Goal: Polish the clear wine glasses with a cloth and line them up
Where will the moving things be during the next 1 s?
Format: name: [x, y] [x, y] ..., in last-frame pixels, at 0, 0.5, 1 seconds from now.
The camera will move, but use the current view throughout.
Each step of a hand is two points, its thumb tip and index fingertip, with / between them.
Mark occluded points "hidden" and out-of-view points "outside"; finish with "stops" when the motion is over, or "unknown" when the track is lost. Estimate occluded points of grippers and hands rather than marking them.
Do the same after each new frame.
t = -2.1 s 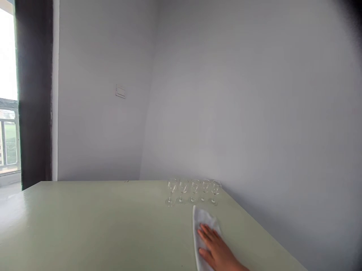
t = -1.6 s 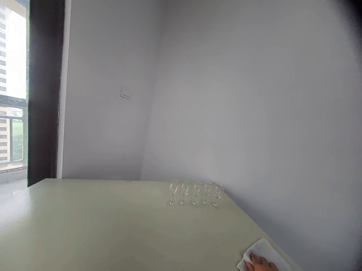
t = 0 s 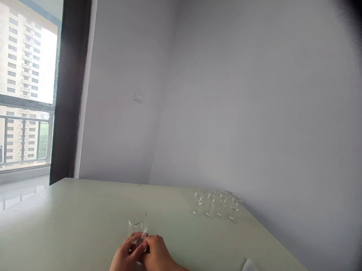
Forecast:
clear wine glass: [137, 232] [131, 233] [128, 234]
clear wine glass: [197, 201] [198, 202] [176, 207]
left hand: [146, 241]/[147, 238] [140, 233]/[142, 242] [139, 231]/[139, 241]
right hand: [137, 256]/[134, 262] [197, 205]/[198, 204] [167, 212]/[167, 213]

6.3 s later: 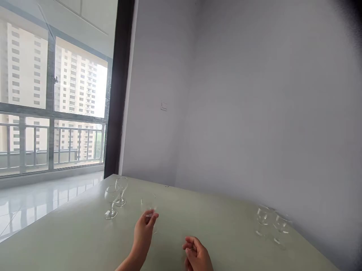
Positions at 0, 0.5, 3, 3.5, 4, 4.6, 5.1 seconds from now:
clear wine glass: [149, 212] [100, 210] hidden hidden [96, 214] stops
clear wine glass: [262, 221] [262, 221] hidden hidden hidden [149, 212] [81, 230]
small clear wine glass: [280, 229] [280, 229] [280, 229] [279, 224] [225, 222] [205, 237] [202, 237]
left hand: [156, 214]/[155, 214] [105, 214]/[104, 213] unknown
right hand: [185, 245]/[184, 241] [184, 246]/[183, 243] [221, 241]/[219, 227] [274, 226]/[277, 227] [214, 220]/[214, 225] [194, 238]/[194, 237] [192, 240]/[191, 238]

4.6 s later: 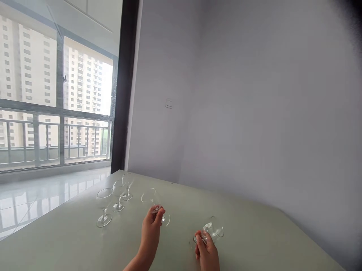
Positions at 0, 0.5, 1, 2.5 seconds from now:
clear wine glass: [154, 206] [93, 219] [93, 219] [91, 222]
small clear wine glass: [209, 232] [206, 232] [204, 232] [129, 209]
left hand: [163, 208]/[162, 211] [103, 219]/[101, 221] [98, 222]/[98, 221] [134, 205]/[133, 208]
right hand: [198, 233]/[198, 231] [195, 234]/[195, 232] [194, 234]/[194, 233] [183, 242]/[181, 240]

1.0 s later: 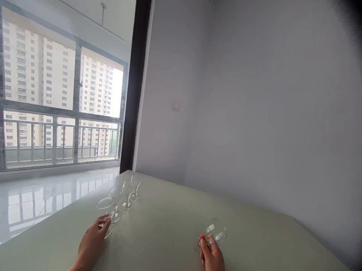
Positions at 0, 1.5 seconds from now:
small clear wine glass: [212, 234] [139, 207]
left hand: [110, 218]/[109, 217] [143, 204]/[142, 207]
right hand: [202, 236]/[201, 236] [191, 243]/[188, 242]

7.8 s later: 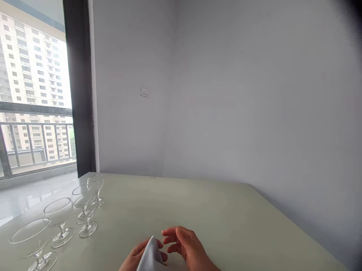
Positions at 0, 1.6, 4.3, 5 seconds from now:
white cloth: [152, 257] [152, 249] [160, 256] [181, 239]
small clear wine glass: [87, 215] [87, 215] [86, 218] [120, 218]
left hand: [159, 241]/[162, 246] [146, 230]/[150, 241] [98, 214]/[92, 210] [127, 221]/[123, 216]
right hand: [181, 229]/[167, 237] [163, 264]/[162, 233] [173, 256]/[166, 251] [194, 216]/[193, 218]

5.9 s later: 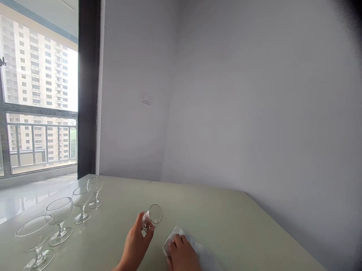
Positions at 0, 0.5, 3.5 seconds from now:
white cloth: [181, 242] [185, 233] hidden
small clear wine glass: [152, 219] [155, 225] [169, 232]
left hand: [152, 225]/[150, 219] [150, 230]/[151, 223] [157, 240]/[165, 227]
right hand: [172, 262]/[167, 250] [191, 224]/[187, 225] unknown

